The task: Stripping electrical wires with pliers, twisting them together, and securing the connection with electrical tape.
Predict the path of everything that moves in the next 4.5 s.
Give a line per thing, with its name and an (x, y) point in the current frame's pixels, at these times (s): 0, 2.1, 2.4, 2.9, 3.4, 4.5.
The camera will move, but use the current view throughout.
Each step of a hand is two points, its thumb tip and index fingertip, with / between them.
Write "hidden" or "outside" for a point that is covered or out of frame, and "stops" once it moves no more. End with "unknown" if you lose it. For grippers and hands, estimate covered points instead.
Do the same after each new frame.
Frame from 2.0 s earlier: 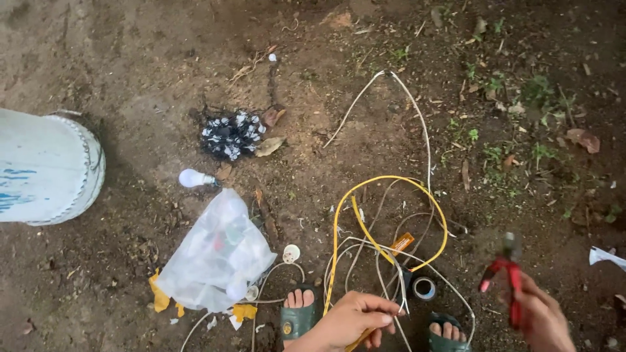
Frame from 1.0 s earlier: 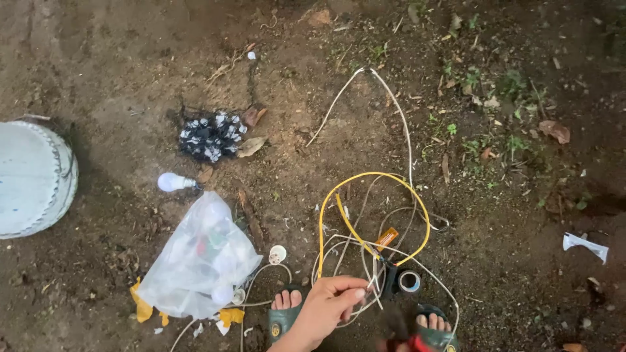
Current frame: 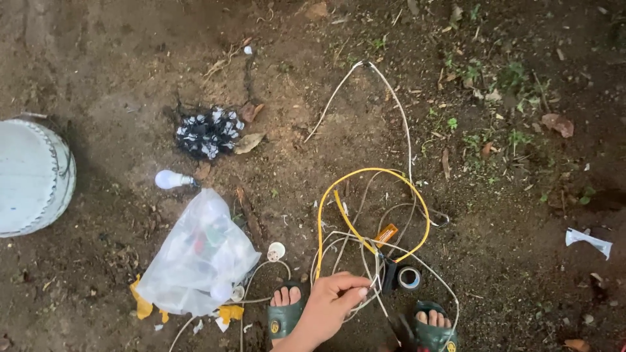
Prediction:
grey-white electrical cable: (378, 262) (388, 262) (390, 263) (394, 266) stops
left hand: (362, 293)/(369, 289) (369, 311)/(380, 302) (370, 312)/(381, 303) (375, 311)/(384, 307) (376, 314)/(385, 306) (372, 315)/(382, 313)
right hand: (382, 338)/(419, 311) (411, 337)/(418, 315) (417, 328)/(417, 317) (416, 332)/(418, 321) (418, 332)/(418, 318) (412, 336)/(414, 325)

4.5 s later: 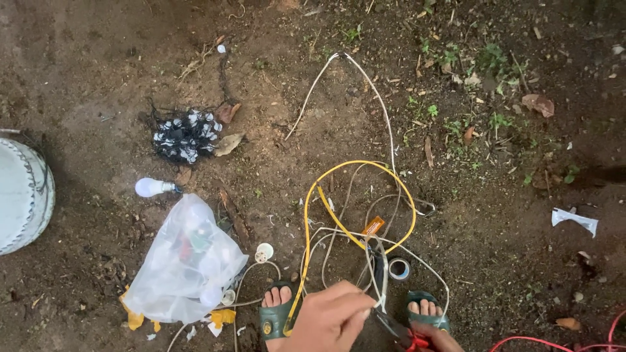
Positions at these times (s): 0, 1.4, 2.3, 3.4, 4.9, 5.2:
red-handled pliers: (409, 338) (469, 247) stops
grey-white electrical cable: (383, 260) (366, 264) (384, 265) (390, 272) (418, 263) (423, 267)
left hand: (360, 312)/(371, 310) (359, 313)/(357, 310) (370, 331)/(367, 331) (375, 330)/(364, 334) (374, 347)/(381, 345) (303, 300)/(316, 285)
right hand: (411, 321)/(412, 310) (382, 321)/(374, 287) (379, 323)/(378, 319) (382, 335)/(382, 330) (394, 337)/(393, 336) (398, 333)/(398, 328)

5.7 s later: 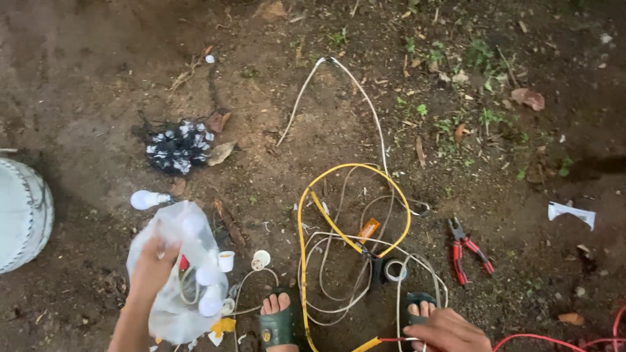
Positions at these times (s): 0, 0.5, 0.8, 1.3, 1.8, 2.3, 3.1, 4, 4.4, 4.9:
roll of black electrical tape: (394, 270) (394, 270) (394, 270) (394, 270) (394, 270) (394, 270) (394, 270) (394, 270) (394, 270) (376, 324)
grey-white electrical cable: (419, 261) (424, 259) (418, 261) (418, 263) (417, 261) (412, 252) (409, 251) (397, 254) stops
left hand: (177, 249)/(158, 225) (182, 249)/(167, 243) (289, 296)/(293, 272) (365, 335)/(373, 318) (365, 334)/(367, 328) (203, 287)/(200, 279) (295, 283)/(301, 269) (331, 318)/(342, 318) (340, 322)/(349, 323) (365, 334)/(355, 319)
right hand: (410, 337)/(410, 331) (410, 334)/(409, 329) (401, 330)/(397, 322) (399, 333)/(393, 324) (389, 333)/(388, 327) (401, 323)/(392, 314) (400, 321)/(392, 309) (418, 267)/(414, 257) (412, 268)/(414, 263) (394, 323)/(402, 324)

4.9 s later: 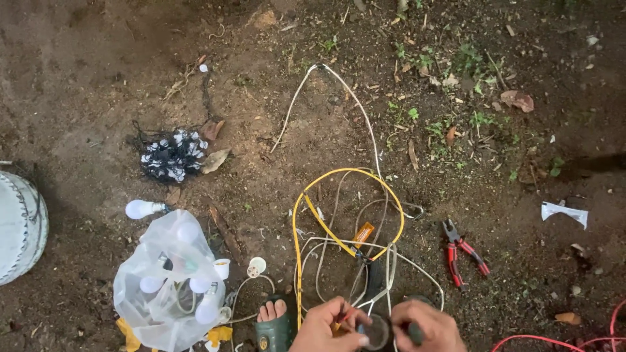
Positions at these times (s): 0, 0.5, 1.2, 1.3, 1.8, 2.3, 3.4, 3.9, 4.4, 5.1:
roll of black electrical tape: (373, 331) (371, 339) (377, 338) (376, 337) (376, 336) (379, 331) (350, 327) (352, 327) stops
grey-white electrical cable: (393, 258) (395, 259) (395, 259) (395, 259) (395, 259) (378, 269) stops
left hand: (362, 342)/(352, 327) (379, 349)/(356, 335) (362, 344)/(363, 332) (356, 341)/(362, 333) (372, 350)/(357, 330) (341, 347)/(343, 314) (343, 346)/(343, 340) (347, 348)/(346, 347) stops
right hand: (392, 330)/(400, 331) (382, 340)/(387, 332) (403, 328)/(403, 313) (404, 323)/(403, 311) (407, 328)/(407, 311) (401, 330)/(400, 320) (370, 335)/(369, 332) (379, 329)/(369, 331) (376, 339)/(369, 334) (379, 344)/(374, 338)

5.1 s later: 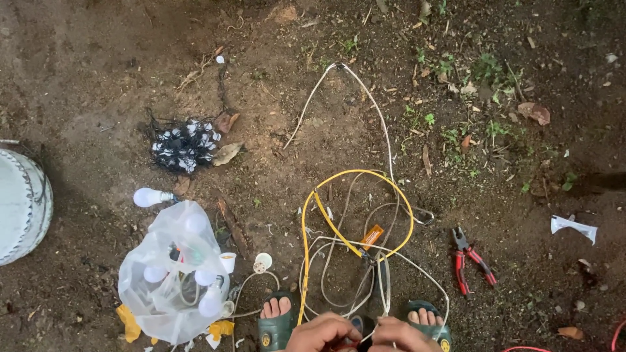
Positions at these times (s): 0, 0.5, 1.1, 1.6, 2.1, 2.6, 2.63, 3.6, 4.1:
roll of black electrical tape: (359, 326) (357, 330) (361, 329) (356, 332) (356, 326) (353, 309) (353, 309) (353, 329) (364, 337)
grey-white electrical cable: (386, 269) (387, 268) (404, 269) (422, 274) (416, 273) (410, 269) (411, 269) (388, 269) (387, 269)
left hand: (355, 348)/(354, 343) (347, 343)/(350, 351) (358, 342)/(349, 351) (356, 339)/outside (357, 338)/(354, 351) (350, 331)/(350, 335) (349, 329)/(349, 335) (337, 332)/(345, 325) (346, 340)/(346, 337)
right hand: (379, 346)/(374, 339) (388, 328)/(404, 314) (368, 346)/(363, 317) (365, 344)/(362, 295) (371, 331)/(369, 316) (359, 328)/(358, 290) (359, 327)/(358, 289) (362, 342)/(364, 338) (375, 345)/(378, 328)

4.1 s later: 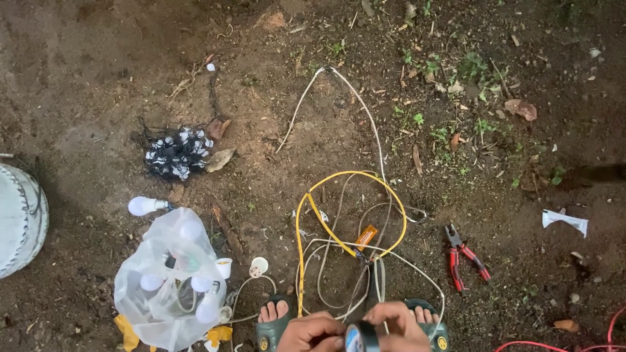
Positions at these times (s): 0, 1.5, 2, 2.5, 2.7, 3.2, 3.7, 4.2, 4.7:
roll of black electrical tape: (361, 338) hidden hidden hidden hidden hidden (346, 307) (345, 299) (339, 330)
grey-white electrical cable: (381, 269) (411, 268) (415, 271) (419, 273) (409, 270) (409, 272) (415, 278) (413, 274) (398, 267)
left hand: (343, 341)/(343, 338) (348, 345)/outside (340, 340)/(346, 349) (349, 342)/outside (351, 340)/outside (347, 339)/(345, 347) (340, 329)/(343, 328) (335, 334)/(339, 327) (338, 339)/(337, 311)
right hand: (372, 345)/(375, 329) (406, 321)/(412, 329) (379, 349)/outside (366, 346)/(367, 348) (372, 348)/(360, 333) (359, 337)/(341, 303) (355, 324)/(348, 293) (357, 312)/(354, 284) (353, 344)/(361, 345)

